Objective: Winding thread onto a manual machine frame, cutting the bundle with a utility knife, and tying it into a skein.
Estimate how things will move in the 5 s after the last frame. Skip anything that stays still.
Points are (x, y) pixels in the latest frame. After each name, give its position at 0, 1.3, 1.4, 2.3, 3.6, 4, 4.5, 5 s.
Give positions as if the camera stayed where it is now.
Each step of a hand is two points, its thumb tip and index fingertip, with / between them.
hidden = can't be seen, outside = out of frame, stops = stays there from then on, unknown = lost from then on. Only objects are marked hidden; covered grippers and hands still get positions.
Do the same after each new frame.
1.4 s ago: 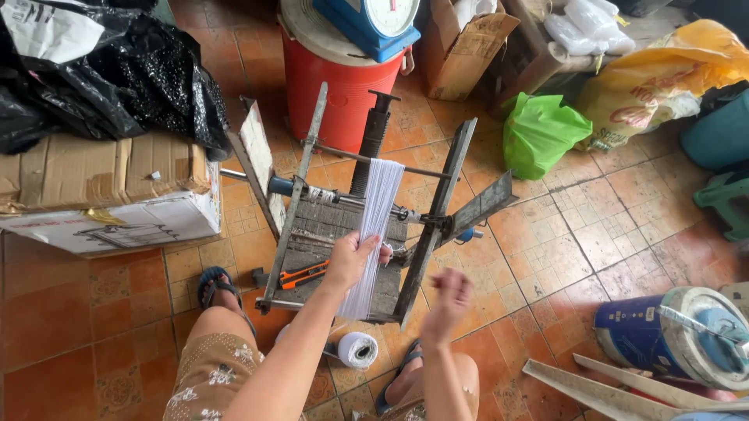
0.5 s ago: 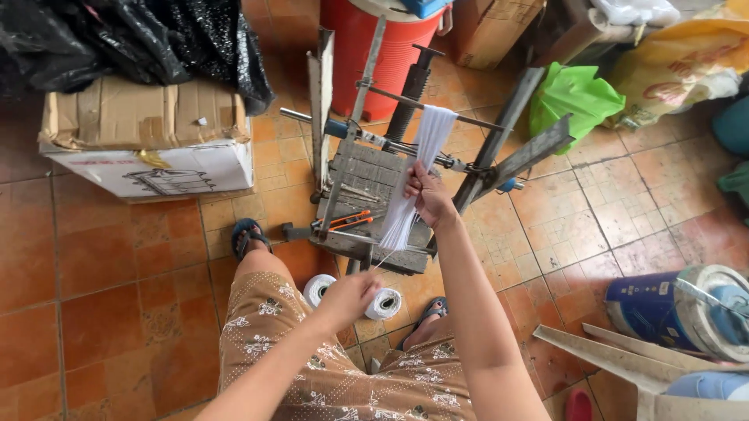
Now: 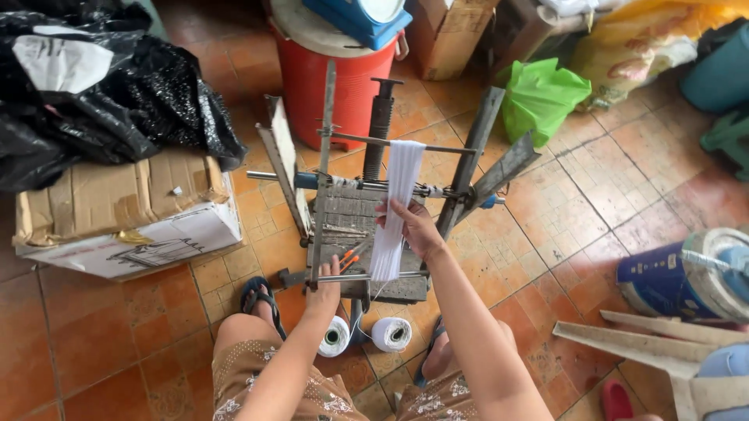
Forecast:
orange and black utility knife: (346, 261) (402, 211) (402, 212) (354, 361) (349, 365) (347, 369) stops
left hand: (333, 278)/(334, 258) (399, 213)/(368, 205) (400, 215)/(367, 208) (360, 343)/(365, 354) (356, 350)/(361, 356) (356, 354)/(360, 359) stops
right hand: (390, 200)/(385, 199) (405, 206)/(393, 208) (406, 205)/(393, 211) (398, 222)/(387, 226) (418, 225)/(388, 233) (402, 235)/(385, 240) (406, 210)/(393, 211) (400, 211)/(390, 208)

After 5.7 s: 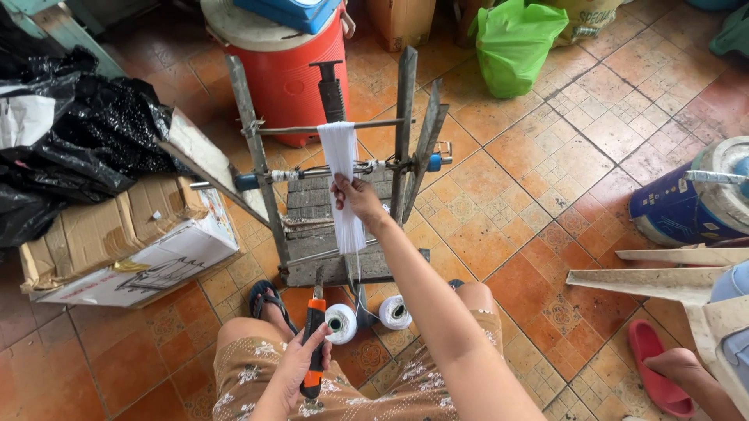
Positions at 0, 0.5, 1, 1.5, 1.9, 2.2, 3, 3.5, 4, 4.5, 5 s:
orange and black utility knife: (314, 339) (311, 270) (307, 261) stops
metal winding reel frame: (334, 178) (334, 179) (340, 169) (338, 186) (328, 137) (348, 170) (361, 166) (337, 162) (335, 159) (333, 141) (335, 138)
bundle of white thread: (343, 185) (344, 186) (346, 172) (343, 199) (345, 131) (345, 180) (351, 165) (340, 140) (341, 140) (345, 134) (351, 136)
thin white crank cord: hidden hidden hidden hidden (456, 183) (472, 102) (460, 128) (454, 141) (466, 102) (464, 80) hidden
left hand: (326, 324)/(331, 333) (324, 284)/(301, 280) (366, 253)/(335, 230) (371, 288)/(383, 298) (363, 300)/(374, 312) (361, 289)/(370, 303) (363, 289)/(371, 304) (360, 290)/(369, 304) (365, 289)/(369, 303) (357, 288)/(366, 301) (349, 285)/(357, 301)
right hand: (336, 177)/(333, 193) (362, 231)/(365, 223) (460, 117)/(439, 109) (442, 168)/(427, 177) (464, 203)/(461, 185) (466, 124)/(470, 118) (472, 184)/(480, 183) (466, 127)/(471, 126) (463, 104)/(462, 108) (457, 85)/(454, 105) (458, 87)/(451, 98)

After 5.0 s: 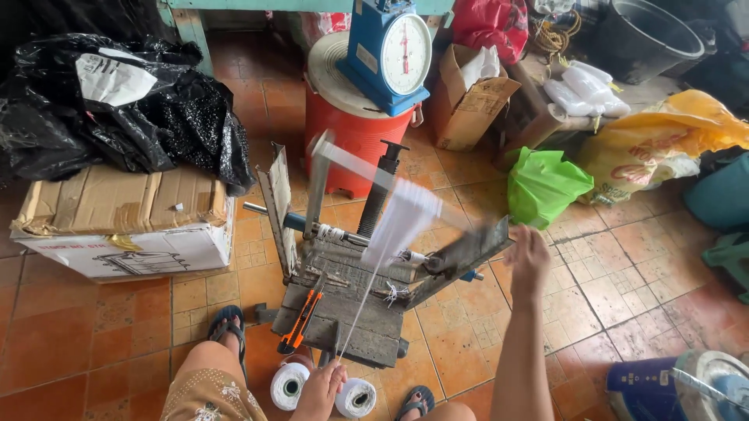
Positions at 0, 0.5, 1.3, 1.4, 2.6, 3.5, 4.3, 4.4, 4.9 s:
metal winding reel frame: (392, 222) (379, 252) (383, 221) (368, 242) (384, 240) (393, 221) (383, 241) (364, 268) (378, 246)
bundle of white thread: (400, 222) (398, 260) (395, 214) (382, 235) (389, 241) (404, 218) (380, 252) (374, 278) (380, 256)
thin white crank cord: hidden hidden (510, 219) (466, 294) hidden hidden (491, 283) (490, 284) (484, 287)
left hand: (342, 363)/(343, 382) (340, 361)/(341, 379) (343, 352)/(344, 374) (343, 355)/(345, 374) (340, 356)/(339, 372) (337, 355)/(339, 352) (338, 356)/(336, 373) (336, 358)/(335, 375) (333, 353)/(331, 369)
right hand: (519, 229)/(509, 234) (534, 265)/(521, 270) (502, 242)/(509, 242) (488, 265)/(490, 282) (492, 279)/(492, 287) (515, 232)/(504, 231) (487, 303)/(493, 291) (539, 304)/(520, 316) (474, 297)/(484, 292)

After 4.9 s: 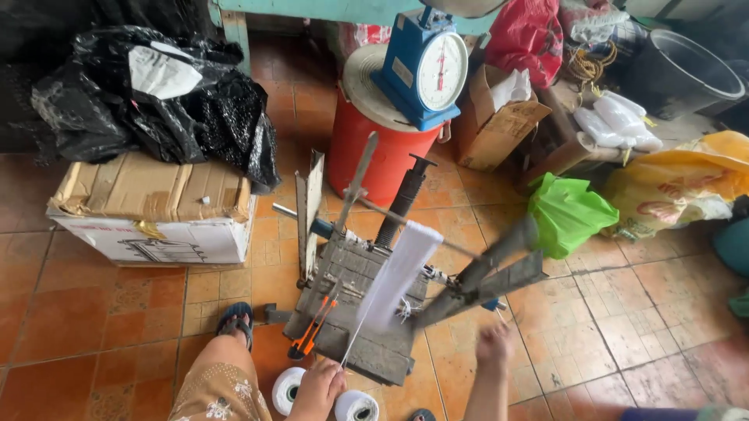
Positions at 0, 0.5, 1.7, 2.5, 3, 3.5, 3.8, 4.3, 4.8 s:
metal winding reel frame: (396, 263) (403, 258) (397, 256) (381, 286) (383, 288) (386, 278) (398, 239) (409, 223) (412, 235)
bundle of white thread: (399, 275) (409, 260) (404, 256) (397, 296) (395, 299) (394, 293) (415, 230) (427, 225) (428, 238)
thin white crank cord: (501, 317) hidden hidden hidden hidden (519, 321) hidden hidden hidden
right hand: (490, 326)/(500, 323) (525, 296)/(504, 301) (506, 290)/(495, 302) (574, 319)/(558, 321) (547, 324)/(539, 330) (547, 326)/(542, 335) (520, 273)/(521, 266) (540, 276)/(532, 275) (560, 280)/(556, 278)

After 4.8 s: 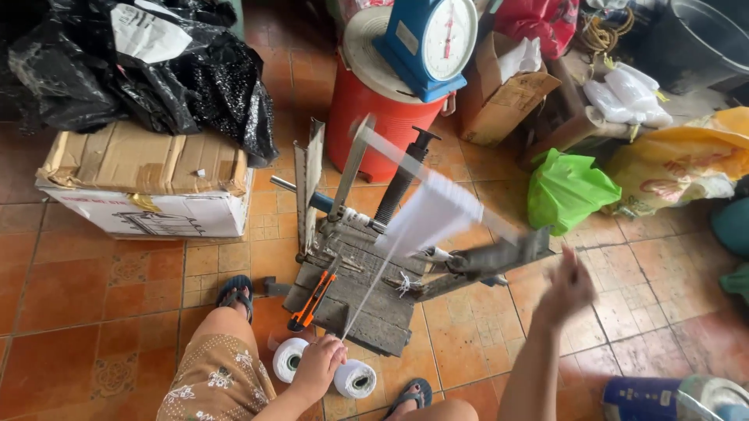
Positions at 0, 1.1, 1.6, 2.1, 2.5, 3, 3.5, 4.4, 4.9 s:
metal winding reel frame: (415, 213) (389, 246) (390, 237) (414, 209) (391, 244) (387, 245) (396, 241) (406, 234) (389, 247)
bundle of white thread: (431, 216) (392, 260) (403, 232) (426, 206) (394, 254) (393, 258) (400, 242) (409, 234) (395, 258)
thin white crank cord: hidden (526, 307) (518, 282) (507, 284) (500, 285) (492, 287) (503, 291) (478, 325) (478, 325)
left hand: (345, 347)/(343, 364) (350, 347)/(348, 362) (348, 347)/(346, 363) (347, 349)/(345, 364) (344, 348)/(341, 373) (336, 361)/(328, 344) (382, 277)/(370, 256) (408, 265)/(394, 253) (385, 264)/(393, 255)
right hand: (565, 261)/(561, 259) (551, 318)/(538, 318) (538, 280)/(532, 287) (554, 244)/(547, 251) (494, 285)/(493, 290) (499, 286)/(492, 283) (514, 296)/(505, 292) (419, 267)/(412, 256) (420, 253)/(406, 258)

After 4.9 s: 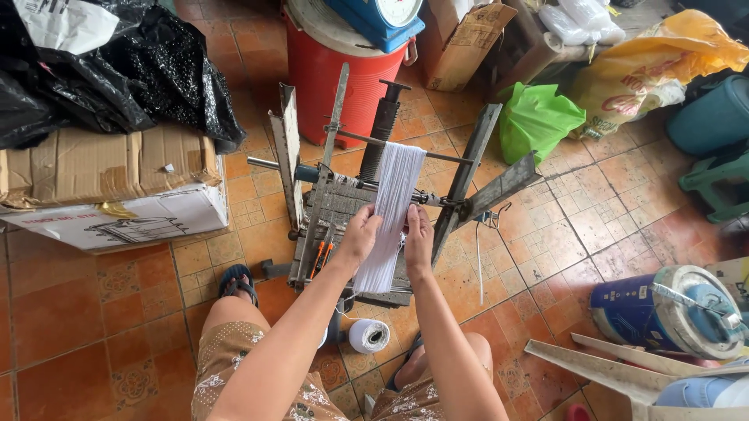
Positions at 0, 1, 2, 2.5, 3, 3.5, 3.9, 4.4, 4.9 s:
orange and black utility knife: (321, 255) (324, 253) (309, 335) (314, 377) (335, 249) (328, 262) stops
metal winding reel frame: (384, 205) (385, 205) (392, 205) (389, 208) (390, 201) (393, 193) (397, 197) (397, 186) (378, 213)
bundle of white thread: (389, 216) (385, 216) (386, 213) (386, 211) (391, 201) (394, 194) (390, 197) (406, 187) (381, 227)
thin white crank cord: (479, 263) (479, 263) (479, 263) (479, 263) (479, 263) (478, 256) (478, 249) (544, 157) (535, 225)
left hand: (383, 221)/(389, 211) (325, 276)/(312, 253) (323, 338)/(323, 328) (325, 380)/(326, 363) (340, 290)/(326, 262) (383, 254)/(378, 249) (360, 318)/(367, 329) (363, 316)/(365, 325) (359, 315)/(363, 323)
right hand: (415, 205)/(401, 213) (390, 198)/(372, 200) (391, 223)/(382, 228) (379, 261)/(375, 257) (395, 279)/(399, 259) (457, 254)/(467, 249) (475, 272)/(486, 250) (539, 165)/(529, 169) (564, 217)/(549, 221)

